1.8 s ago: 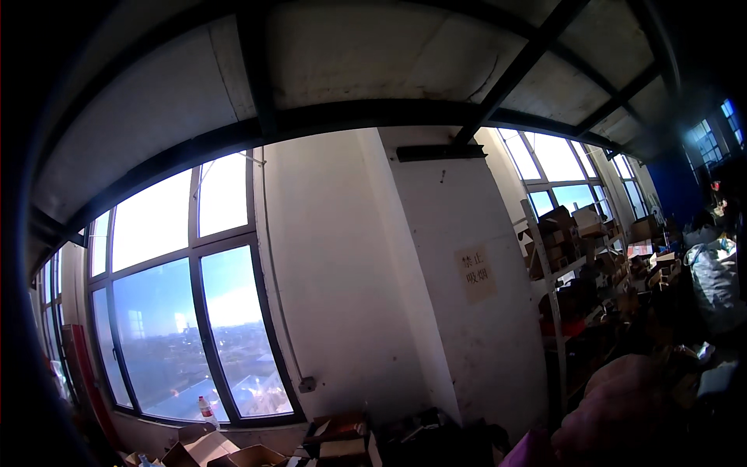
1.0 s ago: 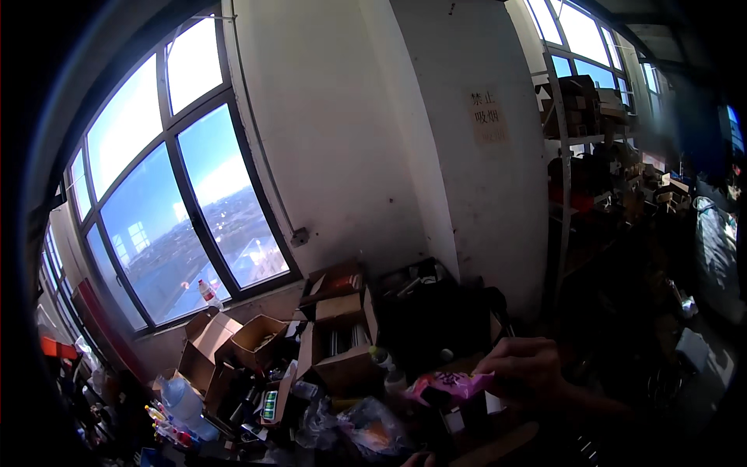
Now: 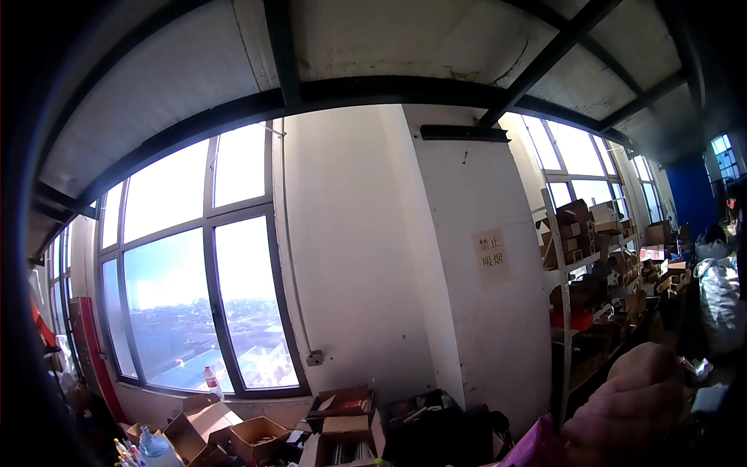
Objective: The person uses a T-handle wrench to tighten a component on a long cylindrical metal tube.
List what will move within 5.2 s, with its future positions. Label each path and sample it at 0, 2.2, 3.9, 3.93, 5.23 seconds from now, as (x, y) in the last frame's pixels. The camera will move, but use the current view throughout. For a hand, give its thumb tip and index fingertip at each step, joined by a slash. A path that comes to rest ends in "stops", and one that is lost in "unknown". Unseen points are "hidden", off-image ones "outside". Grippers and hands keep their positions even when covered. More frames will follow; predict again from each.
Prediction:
pink snack packet: (532, 447) outside stops
right hand: (562, 447)/(564, 446) outside unknown

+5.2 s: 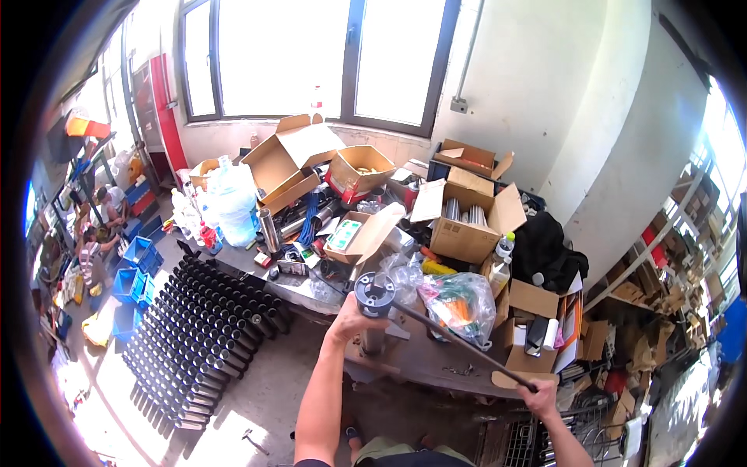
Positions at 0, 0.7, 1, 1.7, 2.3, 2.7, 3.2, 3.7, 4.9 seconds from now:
long metal rod: (449, 336) (315, 317) (345, 292) (345, 291) (351, 283) (359, 291) (375, 292) (365, 307) (424, 360)
steel tube with black end caps: (375, 321) (356, 318) (356, 318) (356, 318) (356, 318) (356, 318) (356, 318) (356, 318) (410, 337)
left hand: (392, 328)/(383, 290) (287, 409)/(260, 403) (305, 363)/(295, 376) (383, 225)/(399, 212) (310, 343)/(298, 355) (291, 287)/(276, 296) (313, 265)/(302, 272) (328, 252)/(306, 238) (393, 362)/(422, 349)
right hand: (516, 386)/(524, 388) (265, 387)/(271, 396) (395, 230)/(391, 222) (281, 373)/(277, 378) (398, 221)/(398, 217) (452, 272)/(462, 266) (483, 293)/(492, 298) (464, 352)/(473, 361) (420, 395)/(419, 405)

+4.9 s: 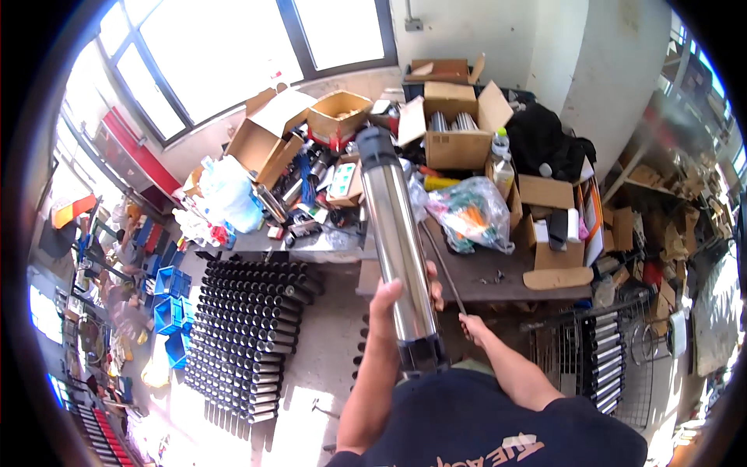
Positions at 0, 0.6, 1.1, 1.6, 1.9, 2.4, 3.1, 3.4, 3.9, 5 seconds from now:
steel tube with black end caps: (399, 251) (377, 270) (380, 269) (371, 266) (368, 275) (362, 273) (361, 276) (356, 276) (398, 258) (616, 426)
left hand: (391, 282)/(424, 262) (352, 280)/(398, 266) (354, 265)/(398, 273) (346, 268)/(388, 265) (345, 276)/(386, 264) (337, 273)/(380, 271) (337, 270)/(379, 265) (334, 273)/(376, 269) (378, 272)/(418, 281) (456, 359)/(449, 356)
right hand: (459, 314)/(460, 325) (487, 331)/(487, 339) (497, 361)/(501, 367) (488, 351)/(492, 354) (497, 359)/(502, 363) (490, 358)/(494, 360) (487, 367)/(493, 368) (489, 365)/(494, 367) (493, 367)/(493, 369) (605, 434)/(603, 442)

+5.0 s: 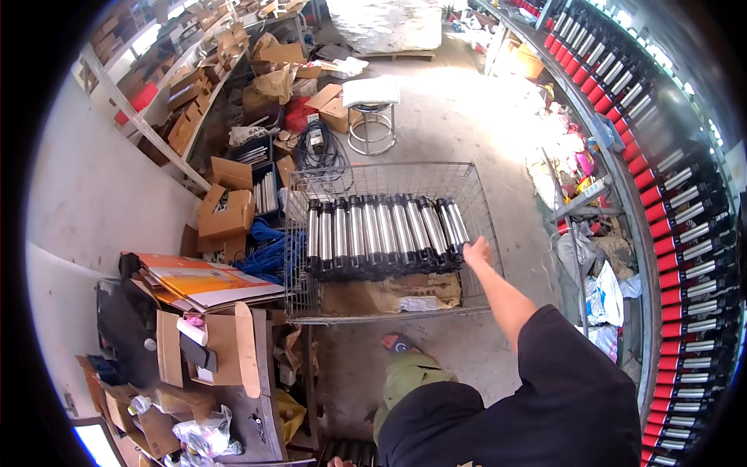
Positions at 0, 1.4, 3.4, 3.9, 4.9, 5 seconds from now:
long metal rod: hidden (296, 448) outside outside (193, 463) outside
left hand: (338, 460)/(337, 457) outside outside outside outside outside
right hand: (462, 246)/(473, 243) (300, 429)/(305, 427) outside outside unknown

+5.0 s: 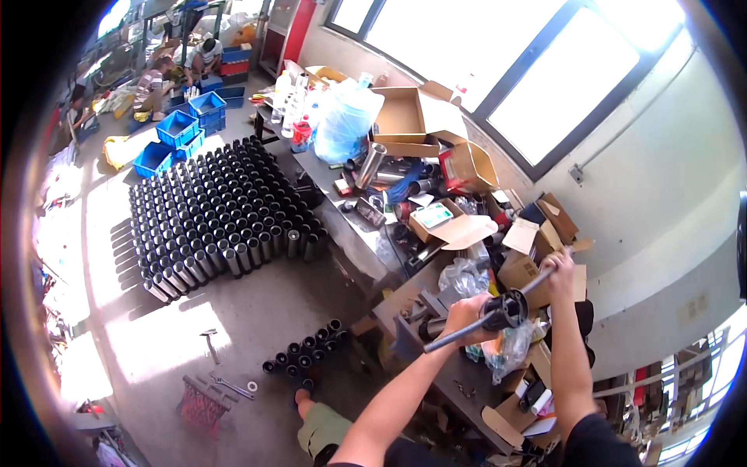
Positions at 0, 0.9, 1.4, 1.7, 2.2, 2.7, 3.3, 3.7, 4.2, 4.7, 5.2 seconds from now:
long metal rod: (493, 313) (508, 293) (482, 331) (486, 269) (500, 331) (530, 303) (530, 292) (530, 285) (486, 292) (440, 286) (459, 259)
steel tube with black end caps: (472, 321) (468, 319) (452, 297) (453, 311) (456, 299) (477, 314) (470, 313) (465, 313) (456, 307) (448, 296) (448, 296)
left hand: (506, 335)/(504, 307) (494, 325)/(488, 300) (483, 298)/(468, 276) (479, 321)/(470, 296) (484, 296)/(467, 272) (508, 326)/(500, 300) (483, 313)/(470, 291) (489, 320)/(480, 297) (480, 301)/(467, 283) (363, 286)/(342, 288) (423, 278)/(403, 281)
right hand: (580, 251)/(576, 252) (511, 214)/(510, 213) (451, 405)/(427, 409) (455, 187)/(447, 182) (482, 424)/(483, 416) (537, 241)/(536, 241) (372, 299)/(341, 287) (531, 277)/(529, 279) (525, 376)/(533, 386) (402, 316)/(405, 313) (498, 238)/(501, 239)

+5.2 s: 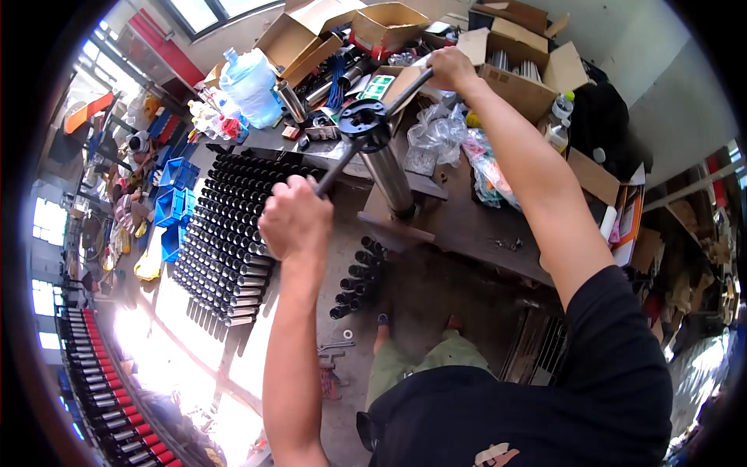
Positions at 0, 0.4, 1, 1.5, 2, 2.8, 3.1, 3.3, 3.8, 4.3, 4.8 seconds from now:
long metal rod: (371, 126) (383, 142) (389, 142) (412, 161) (532, 249) (481, 260) (468, 259) (464, 244) (456, 200) (425, 211) (423, 239)
steel tube with black end caps: (384, 167) (384, 167) (384, 167) (384, 167) (353, 193) (366, 267) (360, 221) (384, 172) (392, 161) (374, 169) (381, 162)
left hand: (315, 181)/(302, 196) (294, 129)/(275, 137) (308, 106)/(300, 115) (376, 214)/(387, 203) (340, 217)/(346, 180) (353, 266)/(372, 242) (350, 202)/(375, 211) (356, 186)/(365, 177) (420, 158)/(393, 143) (405, 169)/(384, 150) (411, 181)/(417, 146)
right hand: (427, 71)/(434, 70) (492, 158)/(505, 163) (497, 190)/(506, 196) (468, 197)/(463, 204) (573, 316)/(573, 326) (493, 328)/(494, 338) (486, 337)/(489, 351) (503, 332)/(507, 346) (548, 292)/(564, 303) (503, 326)/(528, 341) (337, 349)/(340, 376)

